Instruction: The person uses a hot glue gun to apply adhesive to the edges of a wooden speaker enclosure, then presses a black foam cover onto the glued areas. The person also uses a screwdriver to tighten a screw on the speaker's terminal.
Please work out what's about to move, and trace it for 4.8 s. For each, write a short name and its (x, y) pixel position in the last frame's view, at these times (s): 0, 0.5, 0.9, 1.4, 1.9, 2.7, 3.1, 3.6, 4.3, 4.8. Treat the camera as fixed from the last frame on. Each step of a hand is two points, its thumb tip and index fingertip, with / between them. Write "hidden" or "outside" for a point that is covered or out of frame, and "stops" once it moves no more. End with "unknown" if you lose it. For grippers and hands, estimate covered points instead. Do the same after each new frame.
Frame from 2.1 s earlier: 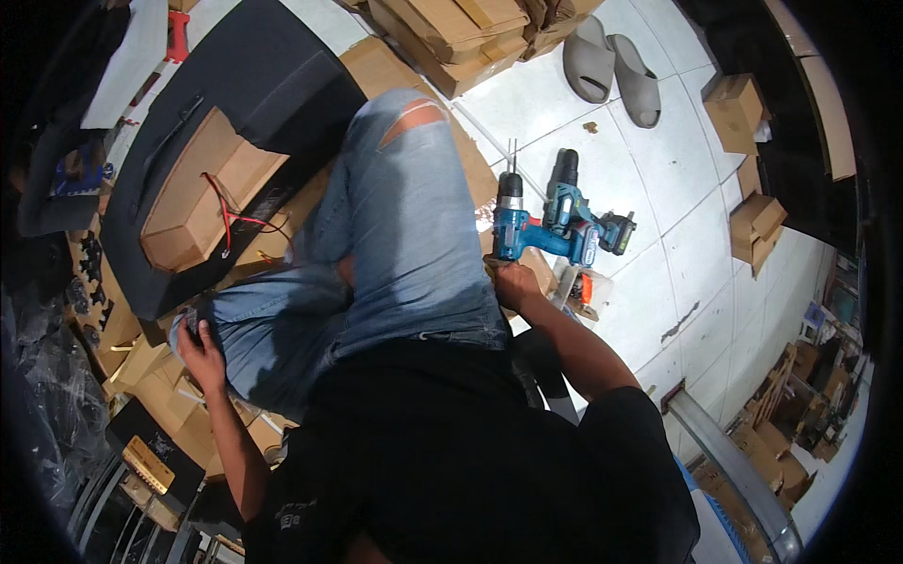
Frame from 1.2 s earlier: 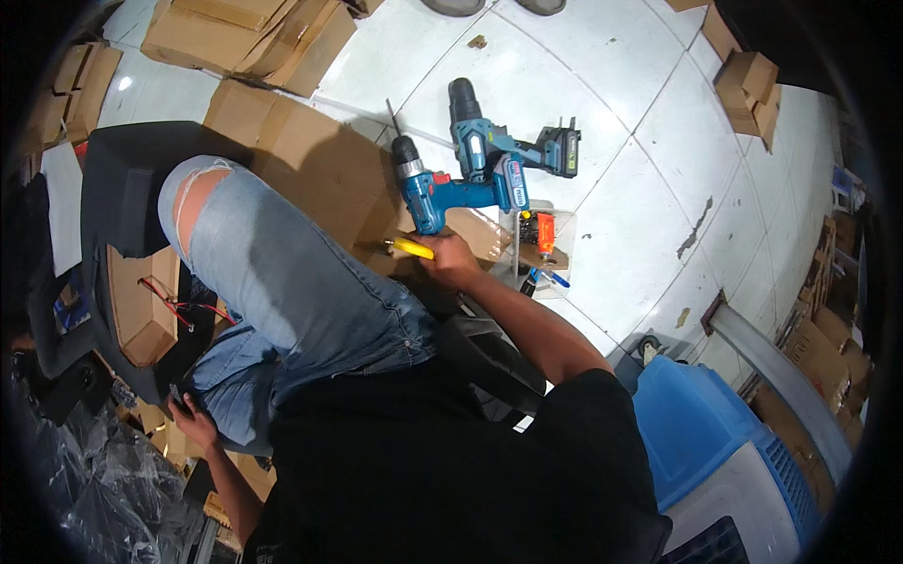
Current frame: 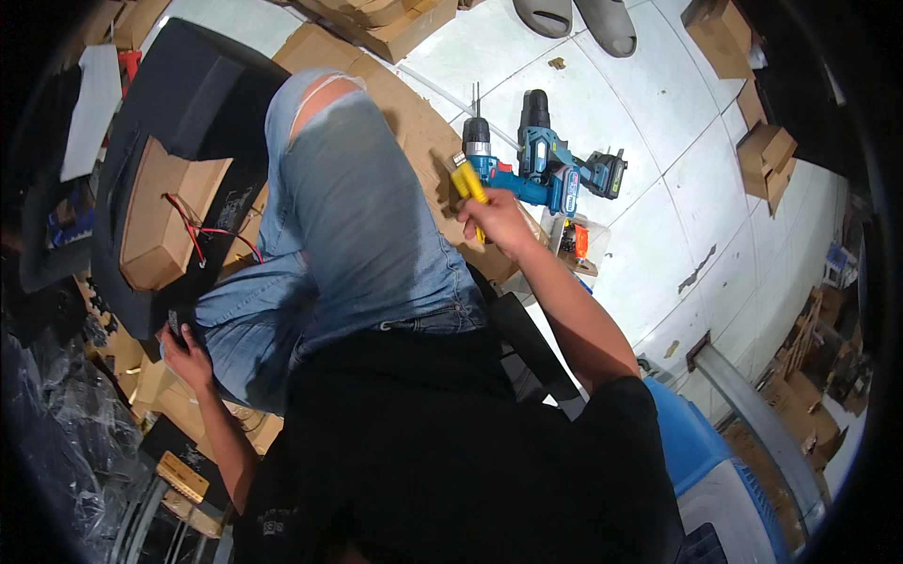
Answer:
yellow utility knife: (471, 186) (477, 174) (595, 199) (615, 233) (310, 243) (246, 286) (263, 220) (262, 242) (229, 194) (222, 185)
dark gray foam strip: (175, 326) (182, 326) (181, 320) (181, 316) (195, 333) (193, 326) (188, 338) (197, 247) (205, 174) (206, 172)
left hand: (182, 323)/(168, 320) (186, 322)/(173, 318) (186, 317)/(173, 314) (187, 315)/(173, 310) (202, 338)/(187, 333) (201, 333)/(187, 329) (194, 340)/(182, 341) (203, 252)/(189, 244) (206, 182)/(200, 173) (207, 181)/(201, 174)
right hand: (466, 207)/(465, 209) (464, 171)/(459, 171) (565, 218)/(575, 213) (606, 244)/(604, 240) (338, 291)/(316, 230) (259, 285)/(253, 279) (256, 202)/(260, 218) (256, 230)/(261, 243) (254, 208)/(218, 181) (257, 207)/(219, 179)

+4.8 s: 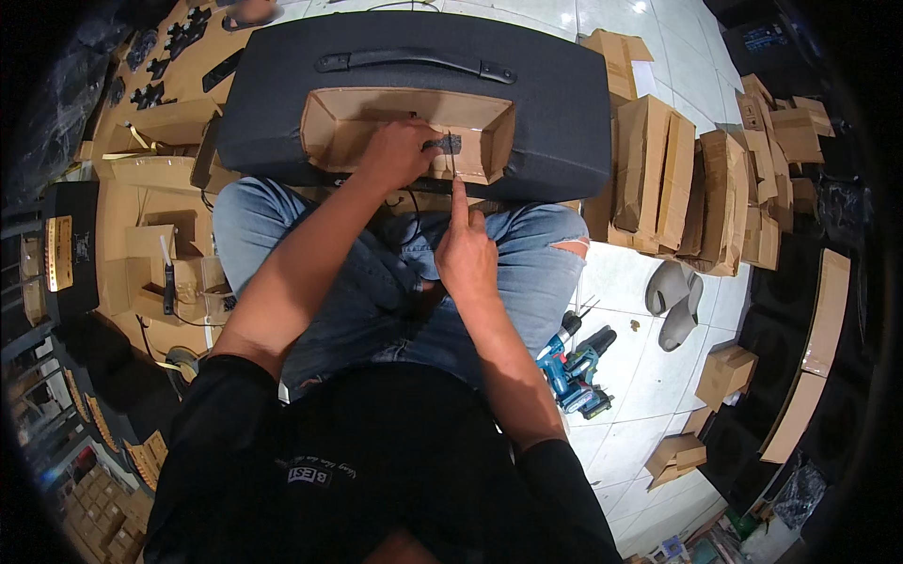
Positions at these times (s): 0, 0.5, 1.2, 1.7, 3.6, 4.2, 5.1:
yellow utility knife: (457, 183) (450, 179) (452, 201) (447, 182) (447, 181) (444, 182) (448, 189)

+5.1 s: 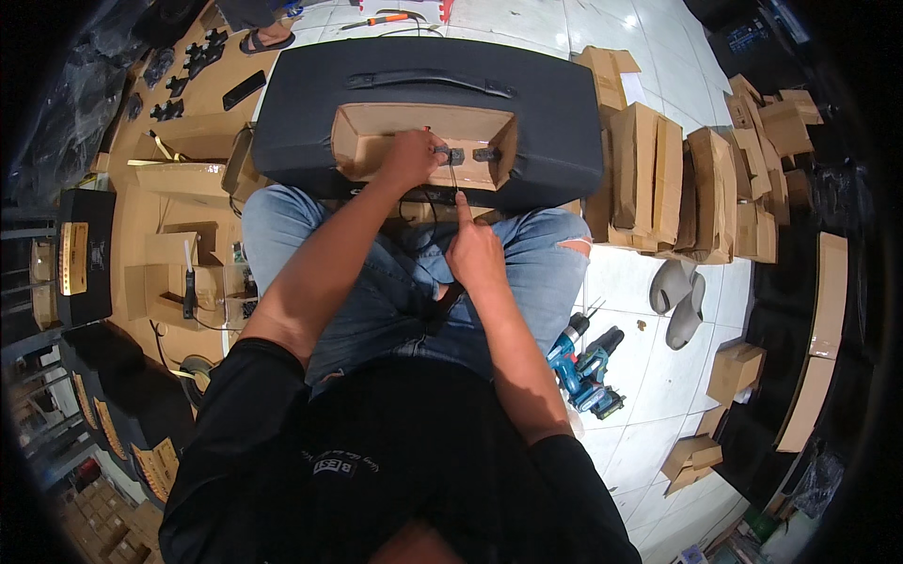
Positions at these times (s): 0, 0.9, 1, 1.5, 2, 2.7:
yellow utility knife: (460, 196) (514, 278) (514, 276) (517, 311) (539, 285) (287, 284)
dark gray foam strip: (444, 155) (334, 200) (318, 196) (200, 236) (233, 278) hidden
left hand: (442, 157)/(438, 145) (327, 210)/(322, 192) (310, 206)/(304, 189) (202, 242)/(195, 239) (237, 280)/(227, 278) (287, 303)/(301, 289)
right hand: (461, 237)/(463, 194) (503, 284)/(509, 303) (502, 281)/(503, 292) (514, 325)/(520, 292) (528, 312)/(539, 280) (293, 313)/(286, 265)

